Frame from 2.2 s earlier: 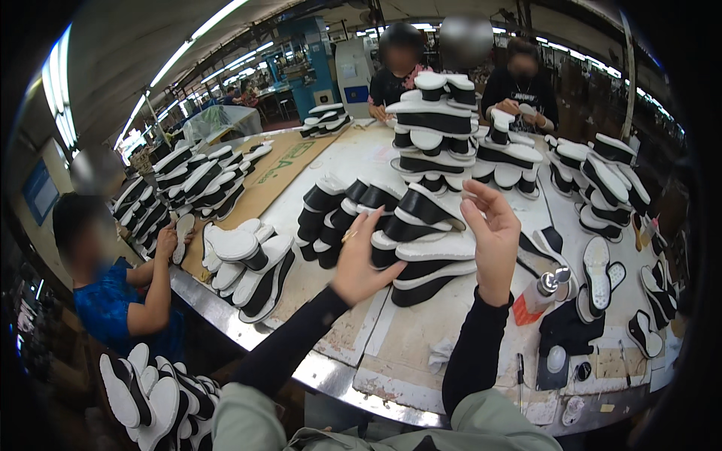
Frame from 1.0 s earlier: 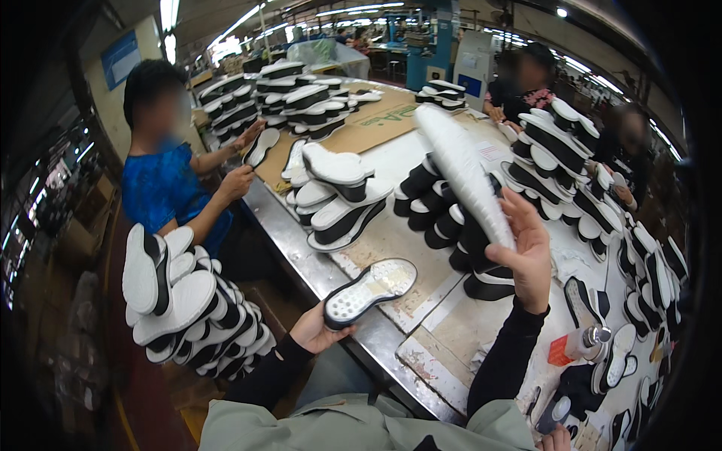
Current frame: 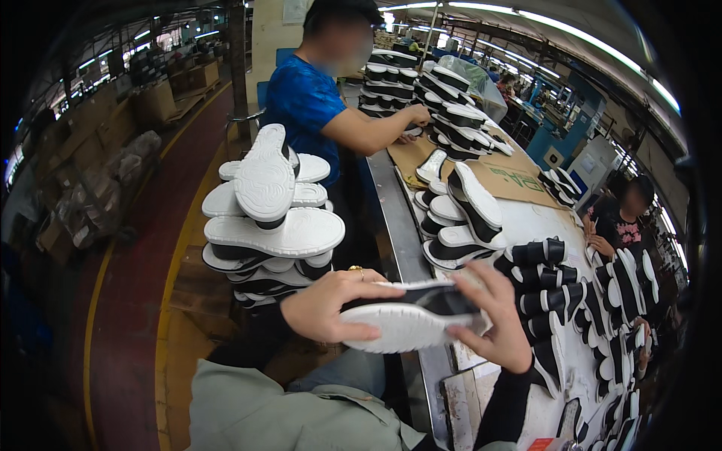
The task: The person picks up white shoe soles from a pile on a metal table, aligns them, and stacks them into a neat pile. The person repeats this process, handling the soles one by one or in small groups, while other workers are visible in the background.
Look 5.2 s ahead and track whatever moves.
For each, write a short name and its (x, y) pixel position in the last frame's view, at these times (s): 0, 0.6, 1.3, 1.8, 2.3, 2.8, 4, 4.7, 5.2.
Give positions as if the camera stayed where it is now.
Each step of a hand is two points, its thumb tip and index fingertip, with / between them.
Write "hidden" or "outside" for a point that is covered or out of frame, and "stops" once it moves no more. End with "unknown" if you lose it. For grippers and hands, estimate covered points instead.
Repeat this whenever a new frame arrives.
black and white shoe sole: (408, 327) (366, 176) (326, 173) (323, 167) (311, 169) stops
black and white shoe sole: (412, 290) (346, 245) (324, 236) (300, 216) (292, 222) (295, 218) hidden hidden hidden
black and white shoe sole: (557, 349) (557, 349) (557, 349) (557, 349) (557, 349) (557, 349) (557, 349) (556, 339) (580, 376)
black and white shoe sole: hidden hidden hidden hidden hidden hidden (579, 356) (542, 362) (520, 375)
left hand: (376, 336)/(399, 294) (248, 203)/(217, 140) (269, 221)/(252, 157) (251, 208)/(219, 151) (258, 209)/(238, 166) (248, 200)/(222, 161) (357, 265)/(338, 183) (521, 378)/(523, 343) (496, 357)/(496, 348)
right hand: (458, 331)/(458, 284) (372, 183)/(364, 178) (337, 153)/(320, 168) (345, 164)/(318, 176) (324, 171)/(317, 167) (328, 164)/(317, 164) (421, 314)/(446, 252) (555, 343)/(563, 344) (590, 373)/(588, 380)

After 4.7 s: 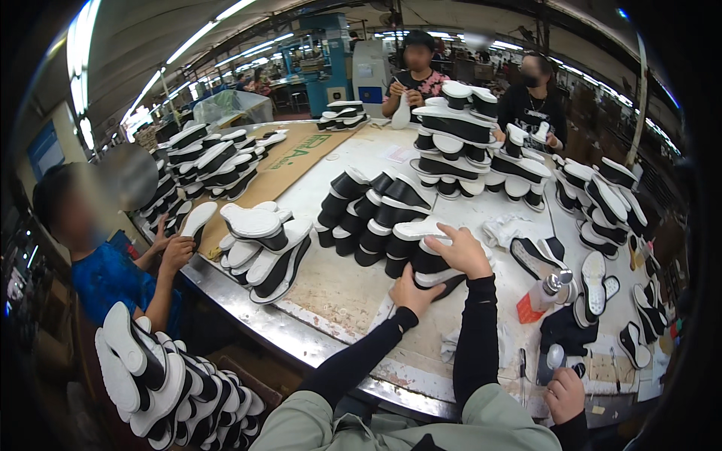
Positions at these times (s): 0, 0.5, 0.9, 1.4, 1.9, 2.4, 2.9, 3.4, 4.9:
black and white shoe sole: (429, 235) (480, 237) (325, 257) (320, 318) (261, 348) (123, 391) (110, 392) (114, 387) (101, 397)
black and white shoe sole: (434, 265) (411, 310) (321, 333) (330, 346) (197, 328) (157, 391) (138, 426) (152, 428) hidden
black and white shoe sole: hidden (421, 234) (421, 234) (421, 234) (421, 234) (421, 234) (421, 234) (421, 234) (450, 239)
black and white shoe sole: (396, 270) (396, 270) (396, 270) (396, 270) (396, 270) (396, 270) (396, 270) (396, 270) (424, 273)
left hand: (441, 287)/(411, 264) (388, 310)/(384, 301) (251, 320)/(290, 325) (287, 324)/(293, 321) (241, 371)/(198, 321) outside/(121, 408) (96, 393)/(105, 386) (95, 393)/(105, 379) (421, 286)/(409, 270)
right hand: (426, 243)/(440, 230) (484, 229)/(492, 231) (380, 293)/(365, 238) (367, 329)/(350, 300) (311, 383)/(279, 334) (170, 450)/(140, 391) (124, 311)/(131, 309) (120, 330)/(136, 314) (453, 233)/(467, 215)

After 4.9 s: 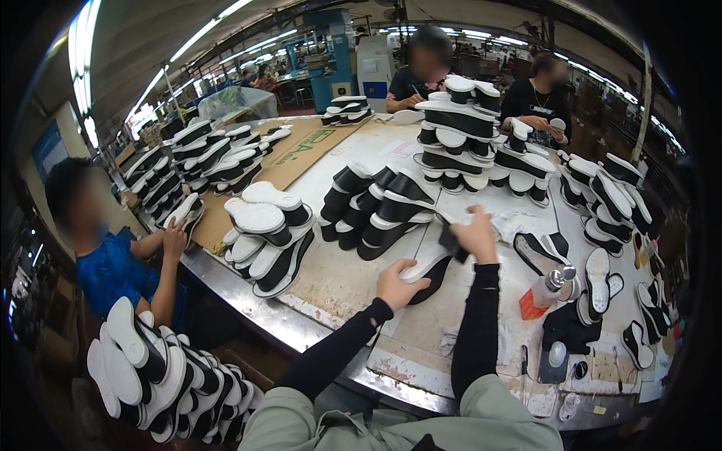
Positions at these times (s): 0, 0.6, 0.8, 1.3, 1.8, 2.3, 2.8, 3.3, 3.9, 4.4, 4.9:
black and white shoe sole: (453, 235) (326, 258) (304, 310) (294, 332) (258, 336) (96, 344) (104, 338) (94, 334) hidden hidden hidden
black and white shoe sole: (426, 268) (323, 330) (325, 341) (313, 361) (216, 326) (100, 391) (118, 360) (112, 347) hidden hidden hidden
black and white shoe sole: hidden hidden hidden hidden hidden hidden hidden hidden (448, 197) (420, 192) (439, 226)
left hand: (423, 281)/(412, 265) (245, 313)/(284, 317) (239, 317)/(284, 317) (277, 339)/(250, 303) (259, 387)/(200, 319) (85, 345)/(93, 329) (94, 338)/(103, 330) (79, 317)/(82, 305) (324, 301)/(323, 274) (402, 211)/(390, 168) (424, 245)/(433, 218)
right hand: (456, 228)/(470, 210) (361, 294)/(337, 244) (351, 324)/(312, 294) (324, 340)/(300, 289) (307, 375)/(283, 321) (328, 292)/(316, 256) (338, 280)/(328, 248) (369, 253)/(360, 219) (487, 204)/(482, 180) (481, 198)/(478, 181) (439, 209)/(446, 221)

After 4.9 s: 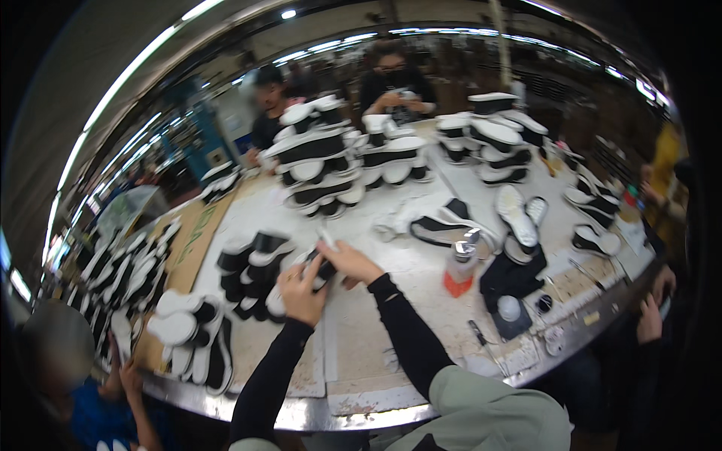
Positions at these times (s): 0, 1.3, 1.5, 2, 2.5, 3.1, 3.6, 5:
black and white shoe sole: (320, 266) (304, 386) (303, 386) (278, 412) (287, 419) outside hidden hidden
black and white shoe sole: hidden (208, 270) (191, 253) (247, 392) (259, 406) outside outside hidden
left hand: (326, 283)/(319, 256) (271, 395)/(286, 391) (270, 396)/(286, 392) (224, 420)/(258, 406) (252, 417)/(248, 407) outside unknown
right hand: (320, 245)/(338, 248) (226, 249)/(223, 261) (199, 236)/(202, 246) (296, 381)/(261, 359) (303, 394)/(275, 371) outside/(190, 439) outside/(134, 439) outside

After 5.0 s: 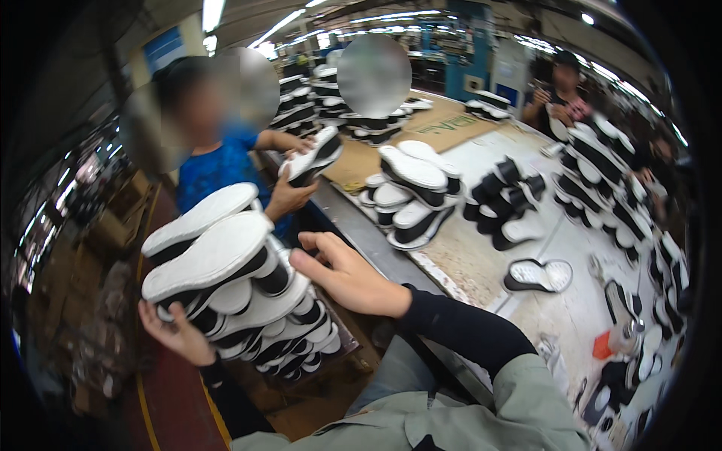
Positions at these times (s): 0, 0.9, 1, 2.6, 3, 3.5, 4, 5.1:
black and white shoe sole: hidden (536, 191) (536, 191) (538, 183) (581, 209) (612, 198) (468, 291) (417, 361)
black and white shoe sole: hidden (524, 203) (524, 203) hidden (562, 213) (502, 277) (465, 329) (424, 299)
left hand: (170, 303)/(143, 301) (497, 307)/(501, 273) (502, 301)/(504, 263) (527, 201)/(539, 178) (551, 229)/(574, 223) (465, 239)/(470, 255) (398, 283)/(430, 298) (452, 332)/(411, 235)
right hand: (294, 258)/(301, 243) (560, 244)/(555, 241) (541, 251)/(539, 248) (532, 258)/(540, 233) (586, 221)/(573, 224) (599, 232)/(609, 208) (497, 311)/(478, 279) (451, 350)/(429, 260)

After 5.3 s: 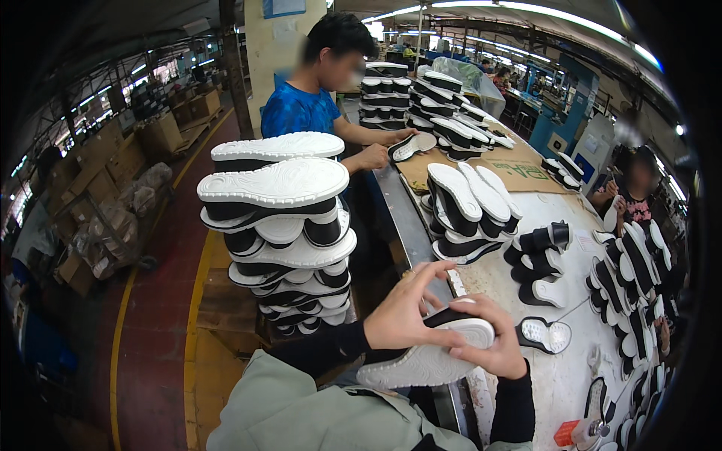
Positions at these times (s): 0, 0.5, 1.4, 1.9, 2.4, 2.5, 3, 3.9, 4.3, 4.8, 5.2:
black and white shoe sole: (426, 357) (374, 248) (302, 117) (296, 73) (201, 36) (228, 39) (296, 67) (284, 129) (279, 136) stops
black and white shoe sole: (440, 316) (354, 185) (296, 138) (260, 99) (271, 40) (292, 41) (292, 97) (272, 147) hidden hidden hidden
left hand: (452, 350)/(450, 259) (303, 266)/(324, 181) (213, 225)/(219, 163) (219, 140)/(201, 92) (211, 38)/(210, 10) (195, 24)/(213, 12) (237, 117)/(236, 95) (256, 233)/(275, 169) (256, 234)/(274, 170) (257, 233)/(273, 168) (251, 232)/(239, 163)
right hand: (453, 353)/(458, 305) (492, 221)/(473, 178) (347, 108)/(349, 113) (334, 57)/(342, 45) (261, 74)/(271, 5) (272, 76)/(280, 21) (352, 67)/(343, 70) (327, 119)/(318, 127) (321, 122)/(312, 133) (313, 131)/(309, 135) (315, 132)/(312, 136)

